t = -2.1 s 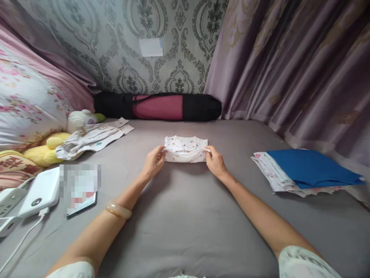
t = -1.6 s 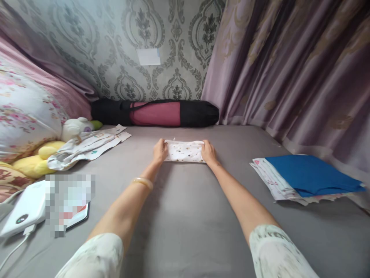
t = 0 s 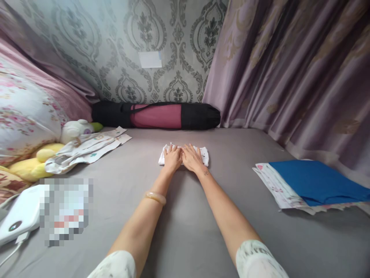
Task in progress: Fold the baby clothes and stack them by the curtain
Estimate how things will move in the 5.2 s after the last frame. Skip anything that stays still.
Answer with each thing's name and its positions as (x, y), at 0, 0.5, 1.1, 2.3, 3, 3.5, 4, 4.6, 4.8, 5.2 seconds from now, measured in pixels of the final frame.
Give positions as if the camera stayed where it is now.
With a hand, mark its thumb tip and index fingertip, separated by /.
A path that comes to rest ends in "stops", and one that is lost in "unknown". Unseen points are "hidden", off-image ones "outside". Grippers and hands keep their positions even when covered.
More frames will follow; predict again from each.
left hand: (182, 153)/(183, 150) (181, 154)/(179, 149) (177, 153)/(172, 148) (173, 153)/(171, 149) (166, 152)/(168, 147) (157, 149)/(161, 144) (155, 149)/(158, 144) (154, 148)/(158, 143) (155, 148)/(160, 143) (157, 148)/(162, 144)
right hand: (184, 154)/(181, 148) (184, 157)/(181, 149) (189, 154)/(192, 148) (193, 153)/(195, 148) (179, 153)/(180, 147) (172, 154)/(174, 149) (166, 153)/(169, 148) (158, 154)/(161, 148) (165, 152)/(167, 146) (169, 154)/(171, 149)

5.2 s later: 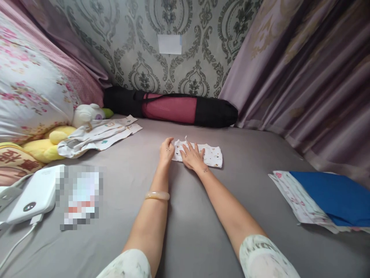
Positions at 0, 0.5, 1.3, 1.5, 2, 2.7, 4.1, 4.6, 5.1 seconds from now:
white baby garment with small dotted print: (197, 154) (197, 154) (197, 154) (197, 154) (197, 154) (197, 151) (197, 169) stops
left hand: (170, 142)/(175, 138) (173, 144)/(178, 139) (188, 150)/(187, 146) (186, 147)/(186, 148) (180, 144)/(182, 140) (180, 140)/(182, 138) (175, 167)/(182, 163) (193, 164)/(193, 156) (193, 164)/(188, 154)
right hand: (182, 150)/(183, 144) (194, 152)/(195, 146) (210, 151)/(208, 147) (213, 151)/(208, 149) (216, 150)/(212, 148) (218, 150)/(214, 146) (221, 175)/(211, 171) (196, 166)/(194, 156) (195, 165)/(201, 156)

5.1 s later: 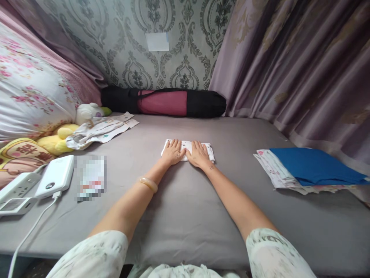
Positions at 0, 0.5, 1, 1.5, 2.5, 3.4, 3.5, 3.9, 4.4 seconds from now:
left hand: (185, 149)/(181, 142) (182, 149)/(178, 142) (183, 149)/(177, 142) (187, 150)/(186, 143) (172, 151)/(171, 144) (168, 151)/(165, 144) (168, 151)/(166, 144) (167, 150)/(165, 144) (161, 147)/(162, 143)
right hand: (187, 150)/(193, 142) (194, 151)/(199, 144) (195, 150)/(199, 144) (190, 150)/(189, 143) (192, 148)/(193, 141) (180, 148)/(182, 141) (178, 148)/(179, 141) (173, 147)/(175, 141) (167, 147)/(170, 140)

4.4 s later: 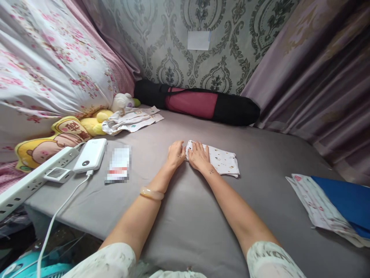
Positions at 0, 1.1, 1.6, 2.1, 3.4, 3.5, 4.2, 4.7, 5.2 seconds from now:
white baby garment with small dotted print: (213, 159) (213, 159) (213, 159) (213, 159) (210, 159) (211, 158) (211, 159) (213, 159) (253, 165)
left hand: (183, 147)/(184, 143) (193, 154)/(197, 148) (197, 155)/(199, 150) (198, 157)/(200, 151) (197, 154)/(199, 153) (196, 153)/(198, 154) (190, 147)/(184, 149) (195, 145)/(190, 146) unknown
right hand: (190, 149)/(193, 142) (199, 152)/(200, 146) (205, 151)/(208, 144) (210, 150)/(213, 145) (223, 154)/(228, 149) (228, 156)/(233, 151) (231, 160)/(233, 165) (230, 164)/(231, 163) (281, 170)/(282, 170)

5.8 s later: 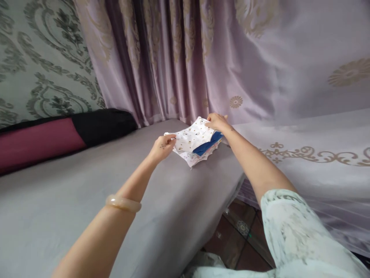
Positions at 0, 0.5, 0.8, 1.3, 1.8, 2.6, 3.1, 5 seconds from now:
white baby garment with small dotted print: (191, 138) (202, 134) (202, 136) (201, 137) (200, 136) (195, 139) stops
left hand: (174, 141)/(177, 138) (189, 140)/(190, 136) (190, 144)/(190, 140) (189, 146)/(192, 141) (190, 152)/(195, 146) (175, 163)/(179, 153) (129, 179)/(129, 170) unknown
right hand: (207, 125)/(207, 123) (214, 119)/(212, 119) (214, 121)/(212, 122) (215, 124)/(213, 124) unknown

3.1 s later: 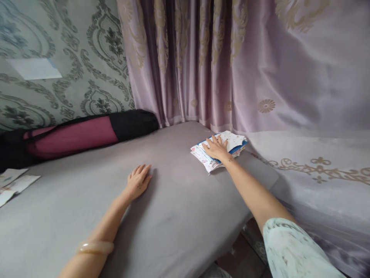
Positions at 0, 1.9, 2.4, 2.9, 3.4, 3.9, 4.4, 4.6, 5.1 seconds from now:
white baby shirt with lion print: (14, 184) hidden hidden hidden (101, 175) (108, 170) (133, 176) (136, 178) (137, 181)
right hand: (204, 144)/(207, 140) (135, 180)/(134, 177) (136, 180)/(135, 176) (135, 181)/(133, 177) (120, 175)/(118, 170) (143, 148)/(139, 143) (147, 155)/(152, 154) (150, 158)/(153, 157) (150, 160)/(153, 161)

